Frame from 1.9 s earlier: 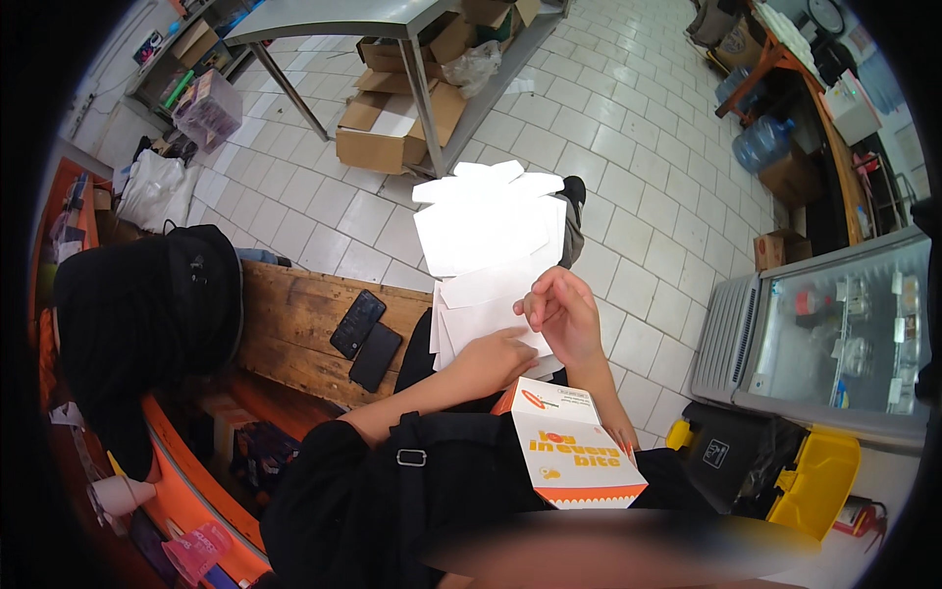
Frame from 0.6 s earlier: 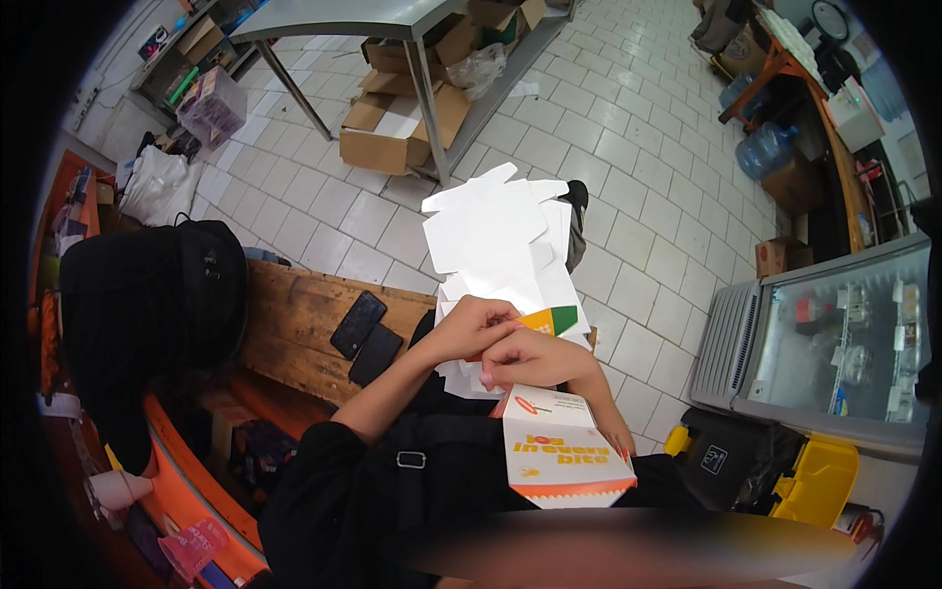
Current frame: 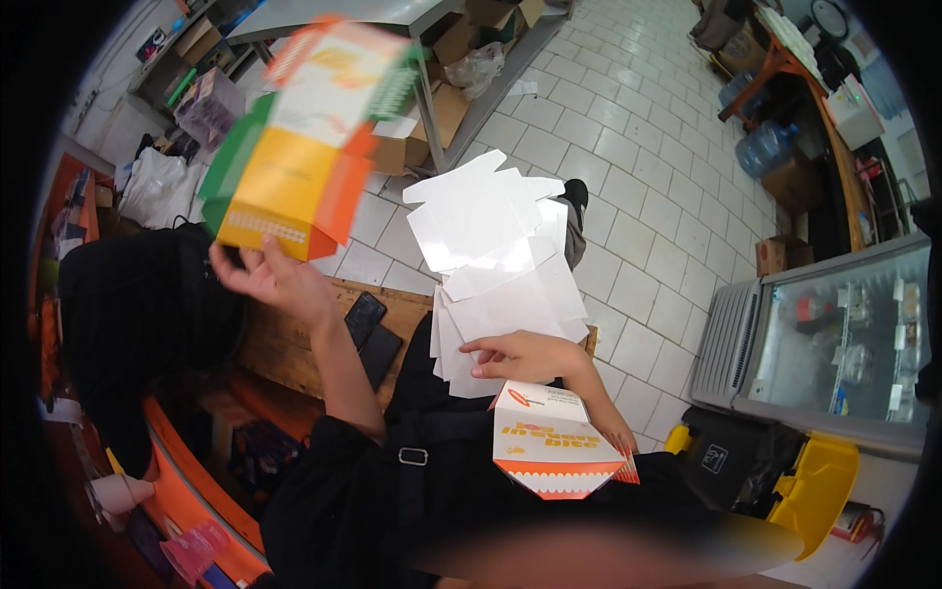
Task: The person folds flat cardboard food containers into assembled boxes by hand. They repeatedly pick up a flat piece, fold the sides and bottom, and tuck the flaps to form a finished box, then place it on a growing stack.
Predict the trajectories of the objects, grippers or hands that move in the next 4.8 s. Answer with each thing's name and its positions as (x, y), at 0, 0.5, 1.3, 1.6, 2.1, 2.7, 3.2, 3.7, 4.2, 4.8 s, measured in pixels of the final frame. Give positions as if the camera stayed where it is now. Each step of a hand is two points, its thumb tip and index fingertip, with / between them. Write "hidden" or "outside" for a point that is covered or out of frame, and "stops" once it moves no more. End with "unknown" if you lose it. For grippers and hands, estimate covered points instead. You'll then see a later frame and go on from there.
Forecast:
printed cardboard food box: (306, 140) (492, 235) (427, 131) (511, 229) (504, 207) (511, 200) (523, 215) (494, 192) (508, 202) (459, 236)
left hand: (258, 241)/(239, 230) (458, 225)/(453, 222) (426, 232)/(425, 219) (494, 302)/(494, 294) (498, 319)/(497, 304) (521, 291)/(518, 287) (518, 294)/(511, 292) (527, 286)/(528, 263) (525, 312)/(527, 260) (495, 276)/(495, 247)
right hand: (474, 371)/(464, 348) (475, 373)/(463, 351) (532, 272)/(501, 256) (526, 275)/(510, 275) (537, 271)/(530, 269) (548, 271)/(542, 277) (538, 283)/(544, 294) (537, 283)/(528, 284) (534, 293)/(543, 259) (542, 306)/(552, 296)

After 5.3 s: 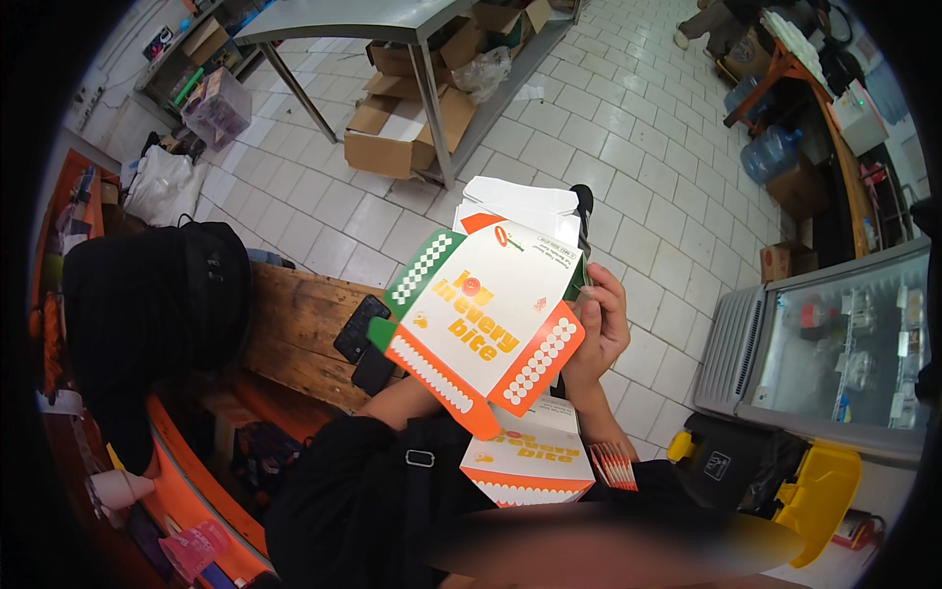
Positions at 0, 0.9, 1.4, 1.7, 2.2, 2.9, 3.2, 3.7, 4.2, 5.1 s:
printed cardboard food box: (493, 302) (498, 271) (586, 241) (566, 263) (557, 256) (520, 266) (516, 266) (505, 268) (541, 228) (494, 208)
left hand: (534, 315)/(535, 277) (570, 306)/(577, 271) (540, 302)/(546, 269) (534, 270)/(540, 252) (560, 269)/(569, 257) (585, 302)/(591, 289) (581, 300)/(587, 292) (577, 303)/(584, 271) (609, 348)/(586, 321) (504, 305)/(490, 293)
right hand: (586, 301)/(580, 288) (537, 330)/(571, 305) (578, 323)/(569, 326) (579, 329)/(585, 328) (609, 328)/(601, 297) (615, 310)/(605, 279) (609, 310)/(603, 276) (595, 307)/(592, 293) (557, 310)/(605, 285) (538, 279)/(530, 276)

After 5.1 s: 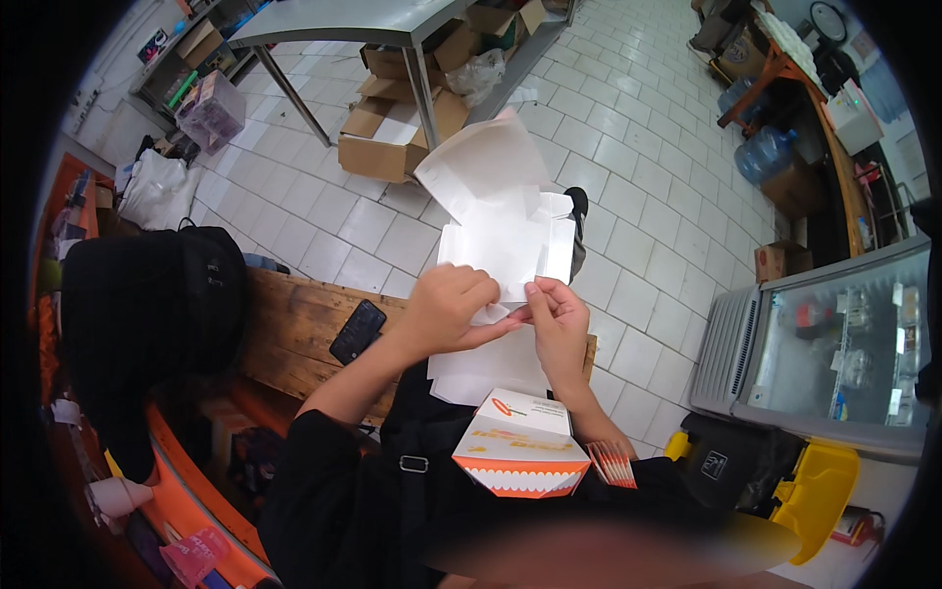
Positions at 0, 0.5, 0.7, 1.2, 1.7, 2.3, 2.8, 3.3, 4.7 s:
printed cardboard food box: (489, 214) (486, 212) (483, 214) (466, 222) (423, 260) (407, 303) (406, 282) (412, 260) (586, 218)
left hand: (500, 311)/(485, 300) (482, 330)/(484, 313) (477, 330)/(484, 310) (508, 331)/(506, 314) (530, 309)/(528, 290) (531, 320)/(528, 299) (532, 316)/(530, 279) (521, 300)/(516, 268) (530, 301)/(545, 282)
right hand: (533, 284)/(525, 281) (533, 286)/(528, 283) (533, 286)/(528, 283) (542, 285)/(542, 281) (547, 291)/(541, 289) (553, 308)/(541, 308) (561, 310)/(549, 307) (552, 310)/(544, 307) (519, 319)/(564, 268)

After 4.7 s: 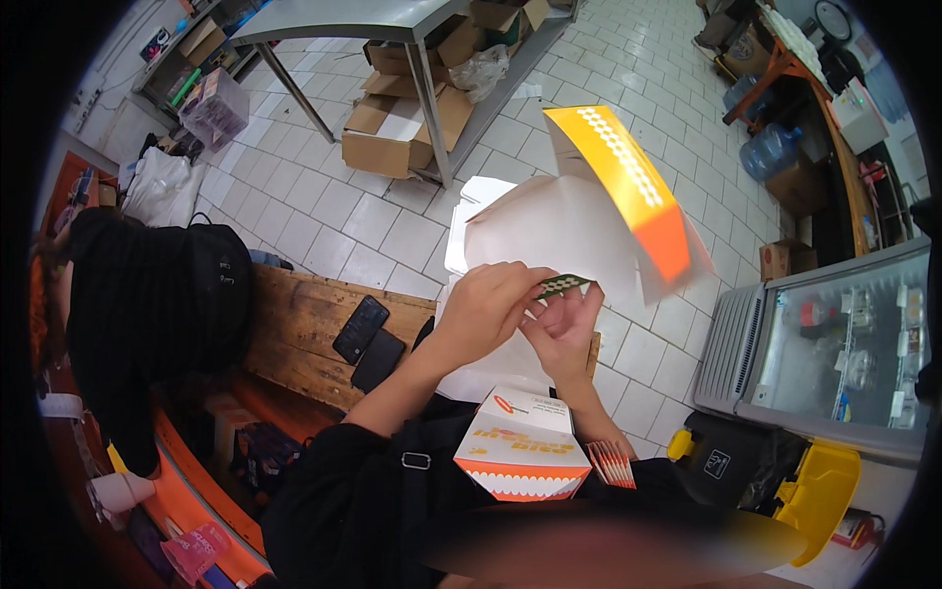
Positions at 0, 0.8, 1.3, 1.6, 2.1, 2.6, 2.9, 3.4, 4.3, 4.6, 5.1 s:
printed cardboard food box: (589, 214) (517, 276) (485, 288) (463, 290) (473, 300) (503, 292) (490, 299) (478, 304) (502, 308) (486, 331) (494, 307)
left hand: (531, 297)/(547, 278) (496, 339)/(509, 324) (507, 318)/(503, 305) (507, 298)/(506, 267) (531, 311)/(533, 279) (529, 307)/(534, 262) (543, 321)/(529, 288) (553, 293)/(535, 252) (445, 324)/(469, 343) (475, 245)/(482, 253) (480, 284)/(473, 272)
right hand: (521, 316)/(566, 264) (598, 272)/(591, 259) (563, 267)/(554, 268) (542, 280)/(541, 288) (545, 302)/(543, 283) (569, 289)/(566, 266) (562, 297)/(565, 263) (543, 297)/(552, 243) (549, 264)/(546, 246) (534, 282)/(538, 266) (526, 294)/(544, 265)

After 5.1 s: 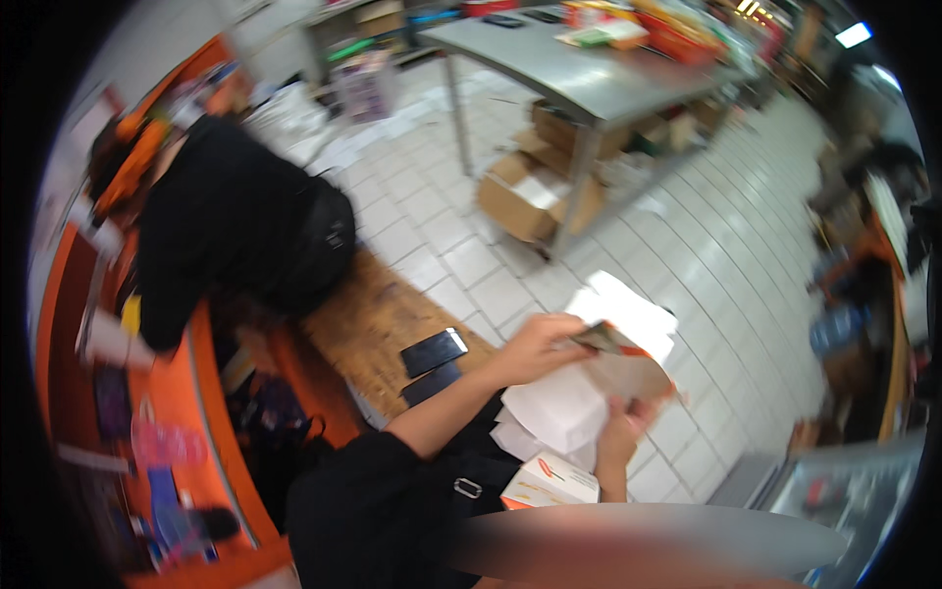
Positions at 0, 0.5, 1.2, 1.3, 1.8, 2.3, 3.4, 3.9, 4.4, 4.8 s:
printed cardboard food box: (589, 386) (684, 386) (565, 414) (573, 395) (606, 368) (602, 393) (604, 412) (589, 489) stops
assembled printed cardboard food box: (552, 484) (567, 512) (548, 477) (560, 447) (582, 405) (580, 406) (596, 432) (565, 497) (557, 510) (551, 520)
flat cardboard food box blank: (596, 346) (596, 346) (596, 346) (596, 346) (596, 346) (596, 346) (596, 346) (596, 346) (596, 346) (590, 371)
left hand: (591, 362)/(587, 350) (526, 488)/(579, 464) (577, 386)/(566, 355) (571, 382)/(575, 351) (564, 385)/(574, 353) (563, 372)/(573, 366) (570, 426)/(570, 409) (562, 458)/(559, 479) (567, 442)/(594, 399) (560, 473)/(585, 442)
right hand: (616, 385)/(637, 368) (695, 391)/(696, 380) (607, 407)/(597, 384) (612, 397)/(602, 375) (613, 390)/(603, 380) (602, 411)/(597, 389) (586, 437)/(579, 410) (606, 400)/(571, 389) (565, 423)/(599, 366) (555, 449)/(558, 420)

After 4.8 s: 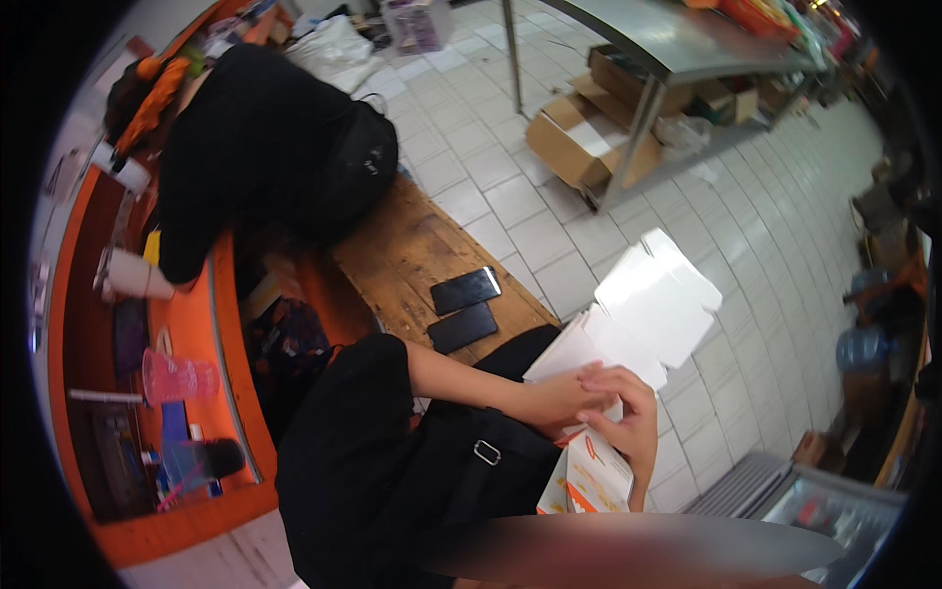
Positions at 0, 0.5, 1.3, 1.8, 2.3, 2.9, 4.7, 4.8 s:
flat cardboard food box blank: (626, 336) (637, 313) (661, 323) (637, 309) (630, 282) (660, 277) (691, 301) (686, 298)
left hand: (577, 438)/(608, 410) (649, 369)/(653, 364) (619, 417)/(629, 409) (596, 401)/(605, 387) (627, 368)/(627, 368) (645, 385)/(655, 358) (635, 400)/(649, 387) (634, 401)/(648, 389)
right hand: (579, 417)/(588, 387) (654, 448)/(650, 429) (671, 377)/(670, 360) (645, 367)/(642, 356) (641, 366)/(637, 367) (653, 385)/(647, 391) (656, 389)/(670, 359) (659, 386)/(669, 357)

